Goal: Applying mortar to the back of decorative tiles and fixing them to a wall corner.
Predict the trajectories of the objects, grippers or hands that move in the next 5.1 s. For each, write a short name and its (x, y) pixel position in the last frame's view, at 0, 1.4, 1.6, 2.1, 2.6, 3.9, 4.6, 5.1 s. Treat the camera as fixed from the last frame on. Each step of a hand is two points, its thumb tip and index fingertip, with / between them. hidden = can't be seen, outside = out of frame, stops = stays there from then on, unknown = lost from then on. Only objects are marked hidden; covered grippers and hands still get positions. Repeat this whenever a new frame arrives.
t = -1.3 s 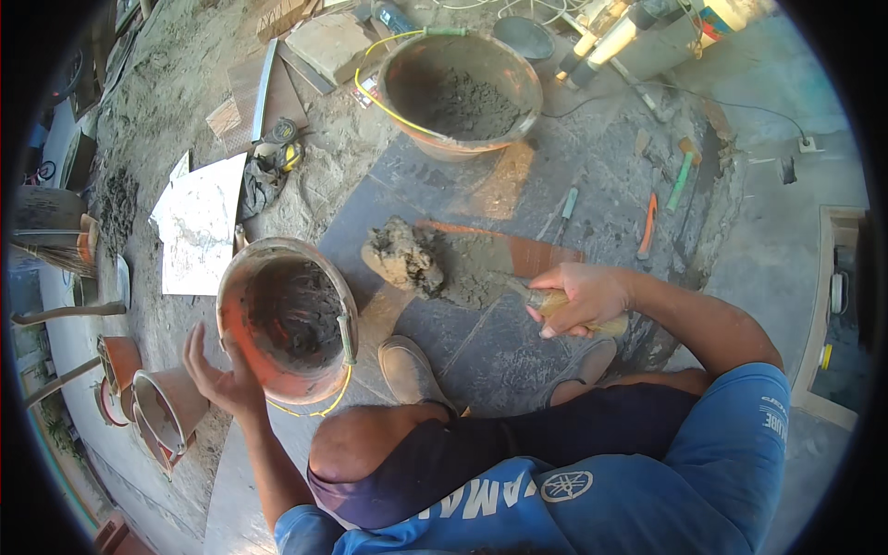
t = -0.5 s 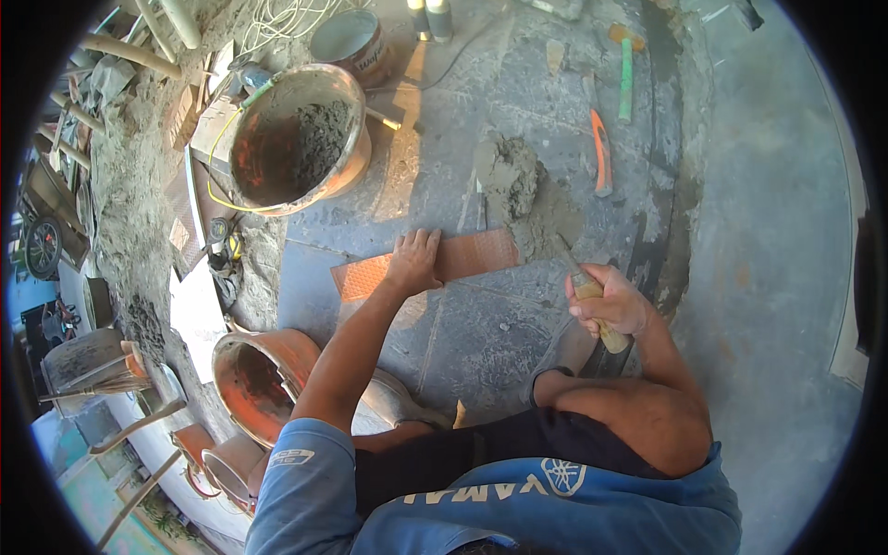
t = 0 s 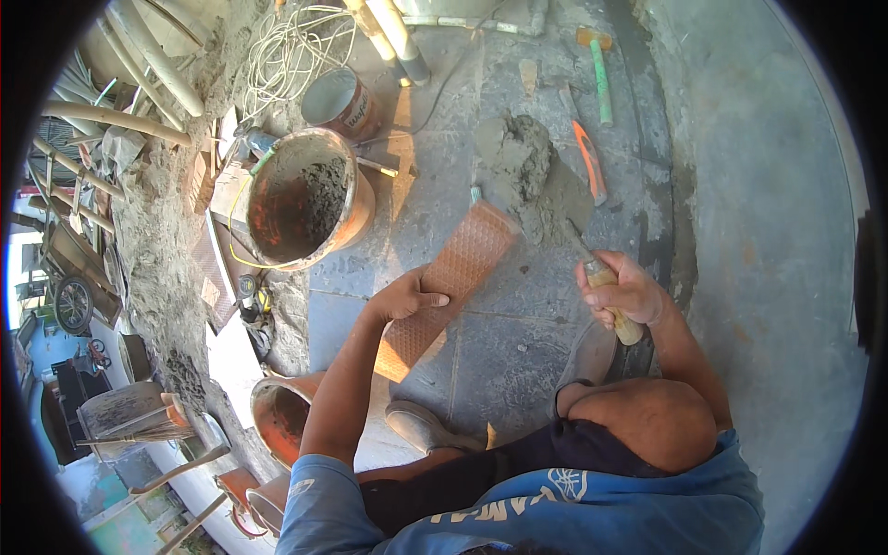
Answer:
long brown tile with honeycomb back: (444, 289) (192, 270) (126, 372) (111, 394) (113, 357) (158, 335) (163, 357) (154, 355)
pointed trowel with wooden handle: (562, 215) (481, 201) (433, 173) (412, 258) (479, 309) (394, 193) (368, 271) (475, 306)
left hand: (444, 308)/(445, 278) (193, 265)/(196, 217) (167, 345)/(137, 267) (142, 412)/(114, 318) (132, 385)/(110, 307) (158, 355)/(152, 298) (159, 370)/(172, 312) (149, 377)/(144, 322)
right hand: (583, 300)/(582, 287) (492, 327)/(488, 308) (453, 297)/(459, 273) (445, 290)/(438, 275) (468, 343)/(456, 324) (405, 257)/(408, 241) (415, 296)/(413, 284) (477, 356)/(475, 330)

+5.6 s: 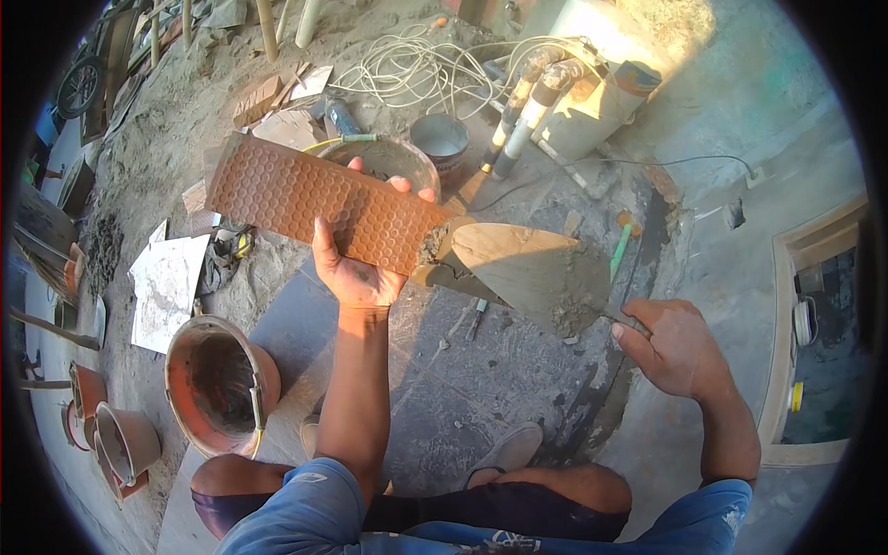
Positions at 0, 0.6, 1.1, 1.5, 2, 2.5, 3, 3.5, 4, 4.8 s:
long brown tile with honeycomb back: (372, 225) (412, 233) (437, 230) (402, 210) (344, 214) (334, 229) (351, 219) (377, 210) (338, 326) (374, 392)
pointed trowel with wooden handle: (558, 287) (582, 301) (596, 305) (616, 295) (508, 321) (519, 260) (577, 225) (528, 308) (512, 347) hidden
left hand: (313, 222)/(363, 165) (347, 226)/(406, 177) (347, 213)/(404, 164) (309, 211)/(350, 158) (263, 228)/(283, 183) (283, 223)/(298, 202) (306, 222)/(305, 197) (328, 215)/(321, 186) (430, 331)/(357, 253) (269, 412)/(128, 279)
right hand: (622, 328)/(629, 323) (626, 326)/(641, 327) (638, 333)/(647, 333) (645, 335)/(652, 344) (535, 353)/(545, 360) (526, 316)/(542, 321) (548, 304)/(563, 287) (527, 341)/(546, 328) (545, 314)/(517, 305) (490, 229)/(475, 215)

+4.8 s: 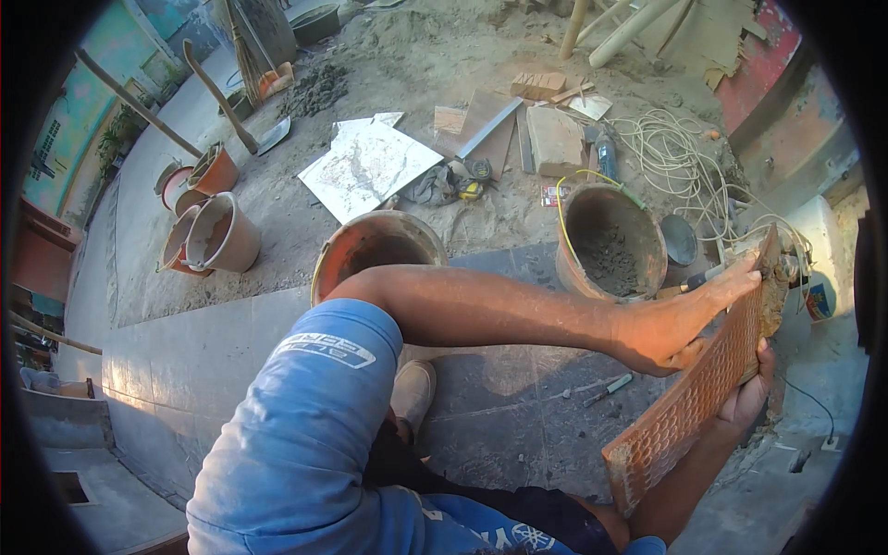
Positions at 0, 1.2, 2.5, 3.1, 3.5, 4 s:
long brown tile with honeycomb back: (708, 382) (285, 241) (352, 225) (283, 214) (214, 276) (203, 244)
pointed trowel with wooden handle: hidden (318, 258) (391, 284) (349, 236) (406, 265) (429, 216)
left hand: (709, 360)/(752, 276) (276, 243)/(286, 239) (339, 241)/(346, 235) (282, 227)/(291, 224) (206, 272)/(218, 264) (197, 250)/(208, 241)
right hand: (762, 350)/(761, 340) (328, 272)/(330, 259) (392, 300)/(400, 310) (374, 261)/(367, 275) (461, 287)/(443, 299) (476, 238)/(462, 253)

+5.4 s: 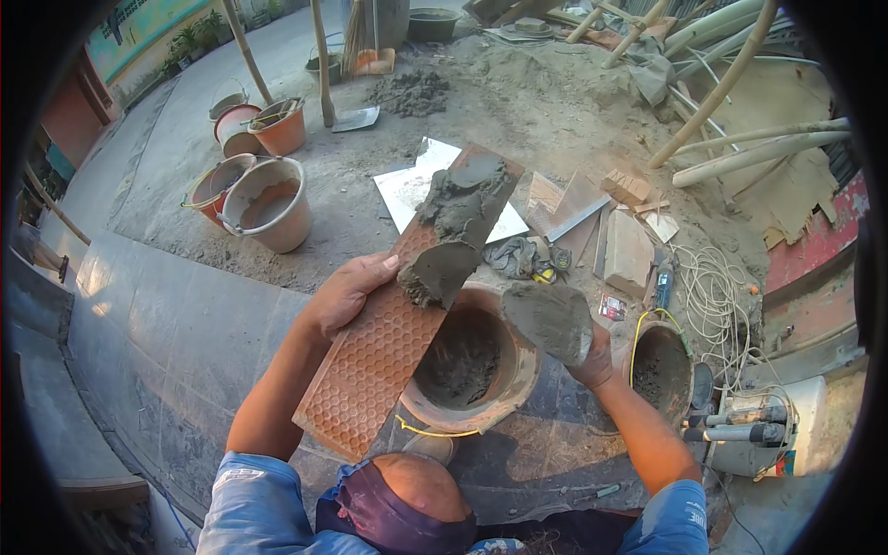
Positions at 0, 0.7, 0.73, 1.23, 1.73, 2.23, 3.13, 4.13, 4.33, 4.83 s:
long brown tile with honeycomb back: (412, 298) (407, 312) (405, 310) (423, 306) (391, 303) (403, 301) (441, 305) (457, 306) (448, 303) (418, 289)
pointed trowel with wooden handle: (558, 326) (498, 339) (501, 345) (481, 332) (484, 333) (452, 363) (484, 367) (478, 381) (473, 376) (501, 371)
left hand: (393, 254)/(418, 262) (385, 256)/(417, 276) (385, 256)/(417, 275) (401, 253)/(428, 266) (377, 278)/(394, 284) (392, 280)/(406, 289) (430, 290)/(442, 300) (446, 295)/(455, 295) (435, 291)/(445, 292) (410, 270)/(423, 277)
right hand: (554, 333)/(558, 314) (531, 347)/(526, 333) (536, 353)/(530, 338) (507, 349)/(507, 336) (509, 370)/(517, 355) (485, 387)/(486, 387) (503, 387)/(508, 390) (472, 388)/(473, 403) (471, 383)/(466, 397) (520, 397)/(511, 411)

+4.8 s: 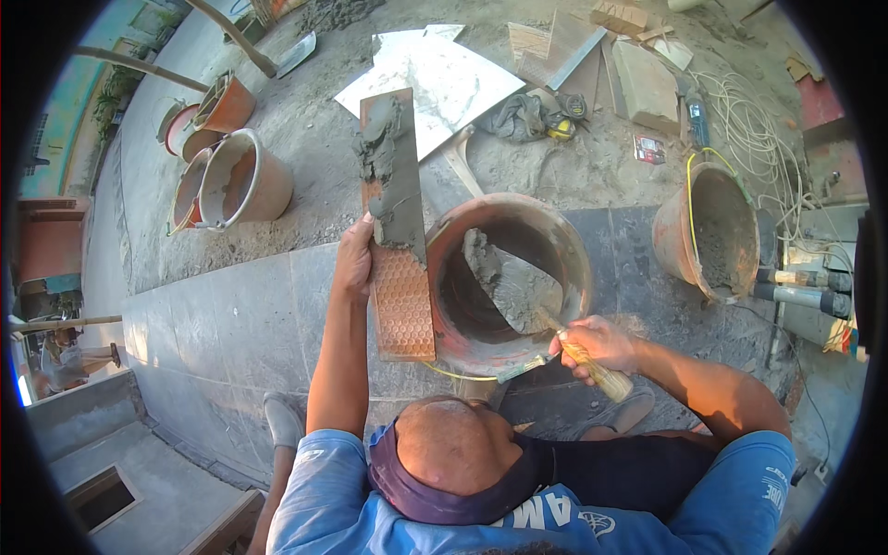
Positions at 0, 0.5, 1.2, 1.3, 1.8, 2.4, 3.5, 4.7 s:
long brown tile with honeycomb back: (397, 229) (431, 267) (406, 311) (353, 329) (445, 412) (309, 414) (381, 233) (441, 234)
pointed trowel with wooden handle: (534, 305) (572, 252) (589, 314) (597, 325) (579, 343) (610, 286) (550, 302) (495, 317)
left hand: (375, 212)/(398, 210) (376, 178)/(423, 179) (327, 210)/(384, 198) (278, 224)/(348, 209) (302, 297)/(396, 253) (191, 339)/(255, 317) (332, 183)/(365, 179) (424, 211)/(441, 214)
right hand: (565, 338)/(558, 356) (605, 286)/(610, 253) (623, 323)/(628, 306) (627, 342)/(629, 321) (564, 389)/(558, 366) (583, 364)/(594, 350) (593, 332)/(589, 311) (533, 361)/(524, 326)

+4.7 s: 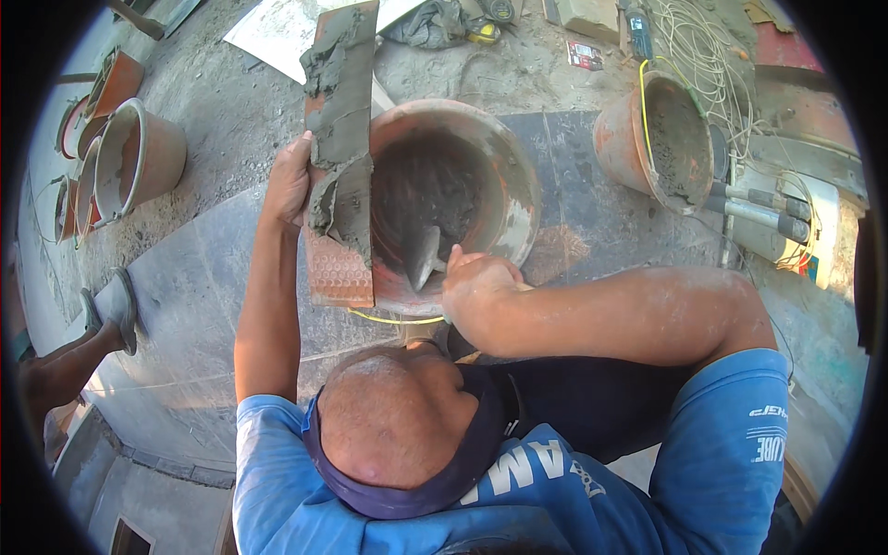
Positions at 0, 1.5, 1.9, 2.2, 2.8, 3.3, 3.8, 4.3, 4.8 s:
long brown tile with honeycomb back: (340, 160) (511, 167) (567, 184) (593, 194) (568, 177) (429, 131) (319, 149) (350, 194) (270, 160)
pointed trowel with wooden handle: (430, 259) (548, 240) (569, 231) (573, 271) (568, 286) (533, 251) (576, 232) (530, 277) (562, 257)
left hand: (312, 133)/(338, 132) (497, 151)/(500, 164) (551, 191)/(545, 197) (576, 220)/(569, 217) (551, 196)/(549, 193) (397, 129)/(417, 122) (270, 124)/(309, 121) unknown
right hand: (493, 311)/(471, 265) (578, 315)/(571, 301) (580, 300)/(582, 265) (572, 302)/(573, 305) (563, 303)/(560, 320) (556, 286)/(523, 304) (620, 331)/(576, 320) (543, 292)/(531, 251) (577, 251)/(568, 222)

